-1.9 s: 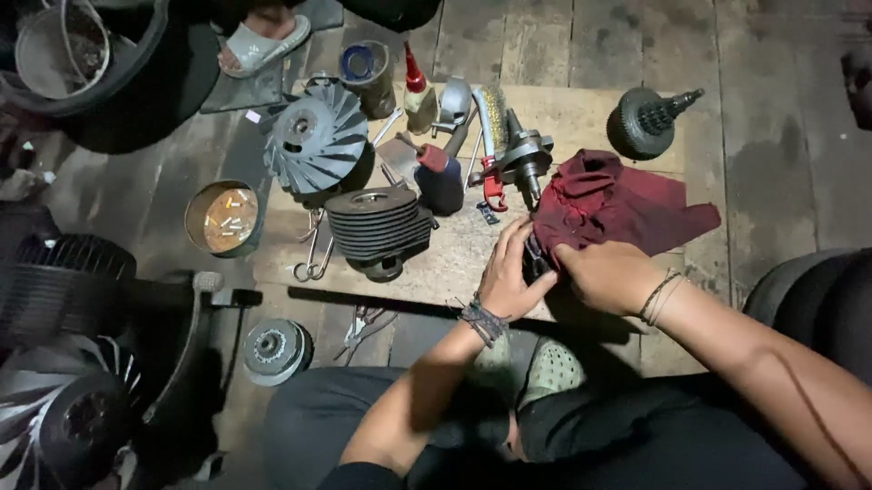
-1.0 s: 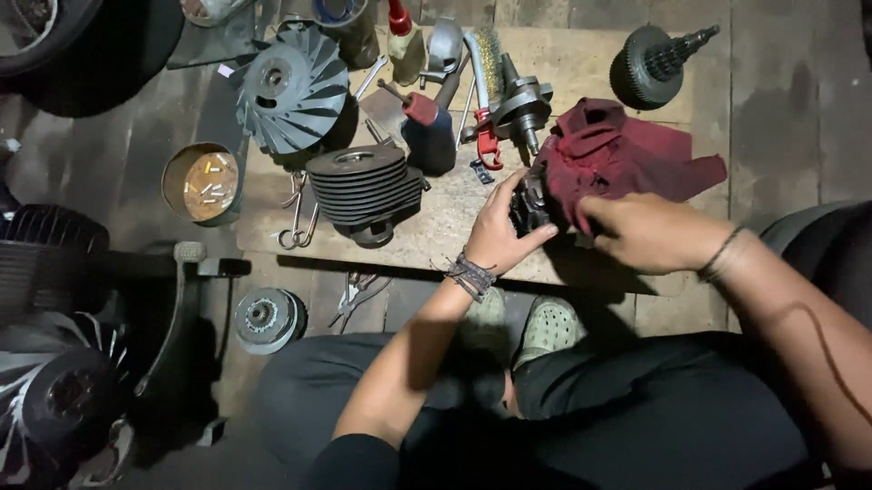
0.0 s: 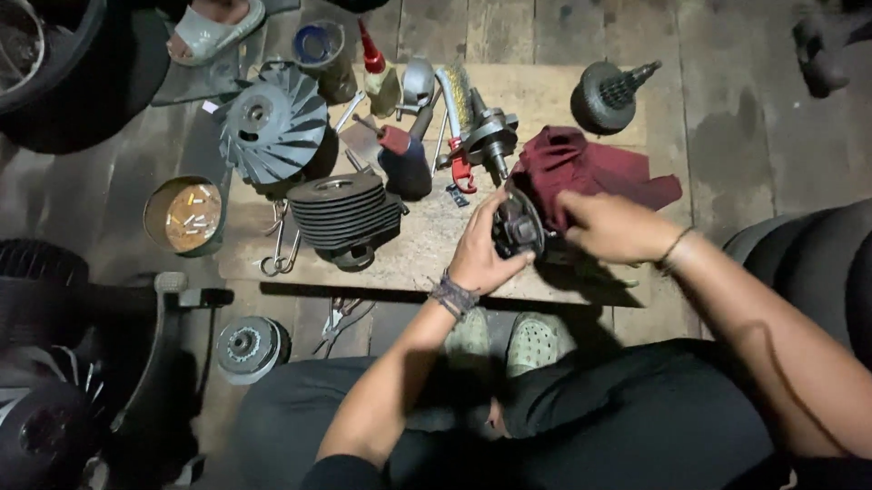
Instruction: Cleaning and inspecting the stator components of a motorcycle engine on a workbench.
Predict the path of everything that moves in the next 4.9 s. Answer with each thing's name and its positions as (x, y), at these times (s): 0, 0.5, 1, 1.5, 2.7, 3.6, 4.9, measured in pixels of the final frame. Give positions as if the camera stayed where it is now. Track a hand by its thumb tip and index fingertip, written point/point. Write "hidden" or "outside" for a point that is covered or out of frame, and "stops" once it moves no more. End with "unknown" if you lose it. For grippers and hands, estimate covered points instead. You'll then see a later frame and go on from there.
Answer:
round metal stator plate with coils: (518, 226) (506, 232) (509, 234) (508, 230) (509, 225) (505, 229) (483, 213)
left hand: (529, 256)/(507, 196) (528, 254)/(487, 182) (525, 257)/(504, 194) (527, 254)/(499, 196) (527, 247)/(494, 195) (524, 249)/(495, 196) (515, 232)/(467, 202)
right hand: (567, 234)/(557, 211) (544, 260)/(537, 230) (541, 253)/(539, 228) (543, 243)/(540, 227) (603, 244)/(564, 231) (535, 237)/(530, 221) (551, 251)/(536, 231)

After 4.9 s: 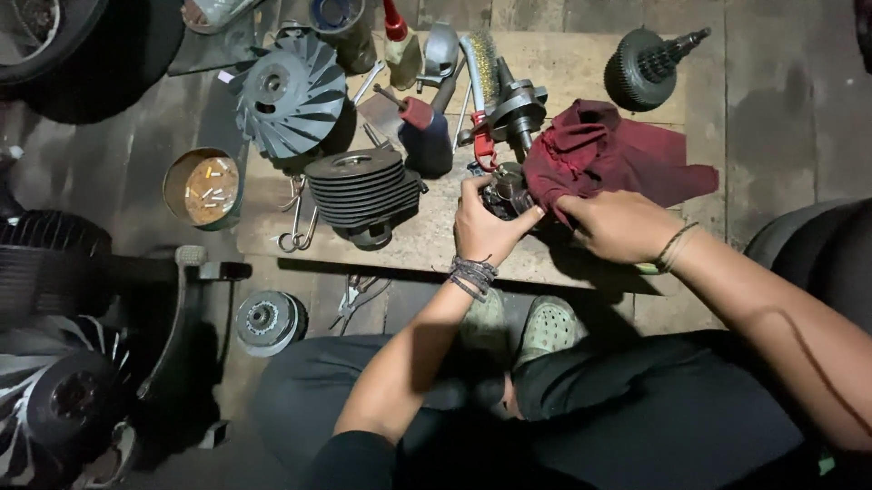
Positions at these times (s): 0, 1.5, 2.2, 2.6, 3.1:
round metal stator plate with coils: (507, 192) (499, 195) (523, 186) (535, 182) (590, 158)
dark red cloth rag: (609, 157) (600, 154) (618, 145) (629, 156) (629, 156)
left hand: (540, 212)/(490, 180) (533, 213)/(484, 173) (529, 169)/(502, 179) (511, 169)/(492, 173) (572, 171)/(534, 147)
right hand: (578, 234)/(561, 212) (546, 228)/(547, 213) (583, 189)/(573, 202) (574, 185)/(589, 202) (644, 127)/(641, 146)

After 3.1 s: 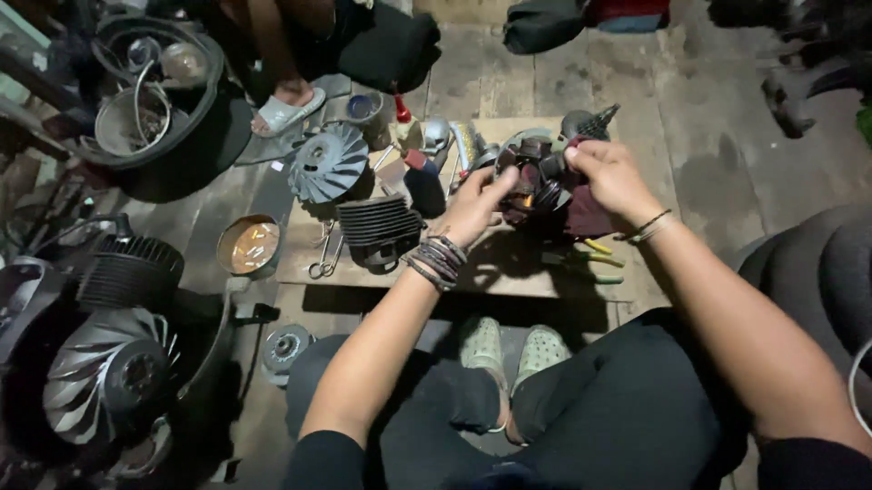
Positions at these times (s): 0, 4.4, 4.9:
round metal stator plate with coils: (534, 173) (509, 187) (509, 185)
left hand: (513, 171)/(497, 171) (524, 206)/(489, 167) (522, 205)/(487, 167)

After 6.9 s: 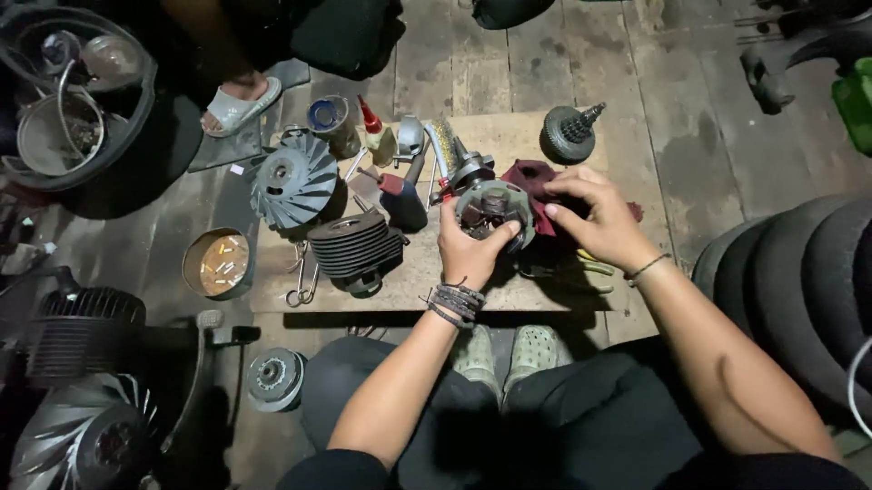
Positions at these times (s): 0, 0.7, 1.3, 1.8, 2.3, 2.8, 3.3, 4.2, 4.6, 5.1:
round metal stator plate with coils: (495, 215) (491, 218) (501, 221) (490, 218) (502, 223) (511, 231) (504, 225) (496, 222) stops
dark red cloth rag: (541, 195) (554, 211) (551, 207) (556, 208) (562, 213) (543, 247) stops
left hand: (516, 226)/(471, 200) (511, 223)/(472, 203) (526, 234)/(482, 206) (511, 226)/(466, 200) (525, 241)/(474, 201) (535, 254)/(485, 207) (529, 248)/(475, 206) (519, 240)/(464, 207) stops
right hand: (548, 211)/(542, 192) (534, 212)/(527, 195) (536, 200)/(533, 188) (529, 214)/(529, 203) (554, 206)/(560, 192) (538, 222)/(539, 203) (536, 221)/(546, 214) (530, 219)/(524, 208) stops

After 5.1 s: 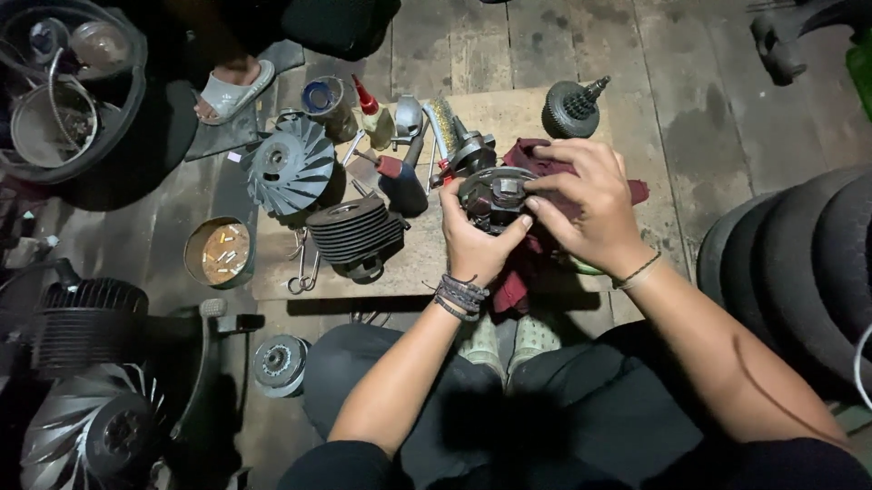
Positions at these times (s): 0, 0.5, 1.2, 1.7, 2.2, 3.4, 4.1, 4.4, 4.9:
round metal stator plate with coils: (497, 199) (488, 194) (481, 194) (481, 198) (492, 206) (483, 200) (479, 201) (511, 199) (490, 210)
dark red cloth rag: (535, 231) (541, 208) (538, 204) (532, 210) (549, 217) (526, 224) (529, 227) (560, 231) (547, 236)
left hand: (525, 221)/(472, 182) (508, 206)/(457, 179) (500, 202)/(452, 181) (496, 202)/(458, 187) (514, 215)/(472, 191) (496, 199)/(461, 198) (483, 197)/(456, 210) (506, 190)/(489, 193) (481, 185)/(468, 192)
right hand: (529, 198)/(526, 188) (576, 186)/(578, 175) (568, 179)/(571, 169) (530, 201)/(522, 178) (543, 193)/(531, 176) (528, 188)/(522, 175) (518, 189)/(522, 173) (559, 179)/(548, 157) (529, 183)/(531, 169)

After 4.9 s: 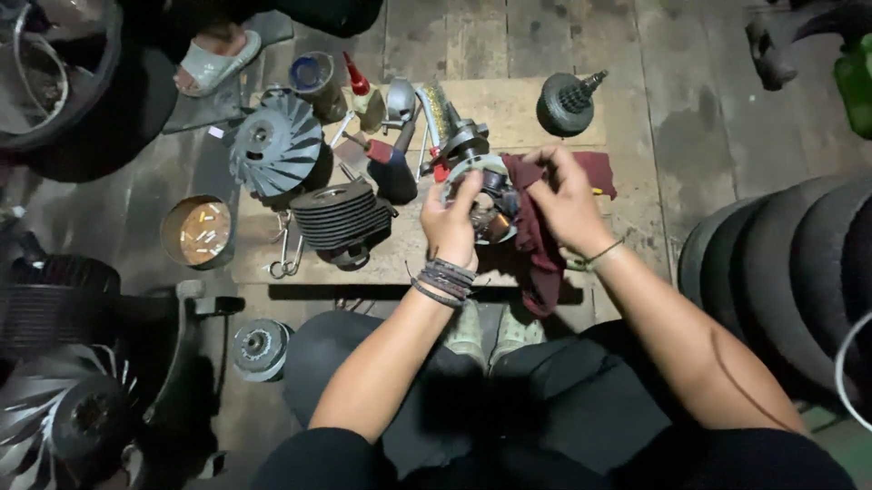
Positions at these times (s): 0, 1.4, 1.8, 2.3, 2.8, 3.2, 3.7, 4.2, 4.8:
round metal stator plate with coils: (482, 199) (469, 181) (486, 190) (446, 177) (483, 184) (500, 192) (498, 195) (507, 203) (502, 198)
dark red cloth rag: (540, 229) (509, 209) (532, 210) (522, 211) (526, 231) stops
left hand: (475, 173)/(461, 179) (437, 162)/(439, 173) (468, 165)/(457, 175) (410, 153)/(416, 172) (493, 180)/(459, 168) (526, 204)/(483, 179) (525, 208)/(482, 184) (532, 215)/(492, 195) (528, 212)/(486, 189)
right hand: (523, 174)/(526, 158) (511, 190)/(521, 176) (527, 168)/(535, 159) (554, 178)/(548, 160) (545, 176)/(543, 153) (537, 189)/(531, 178) (533, 192)/(524, 186) (538, 192)/(541, 195) (538, 189)/(531, 188)

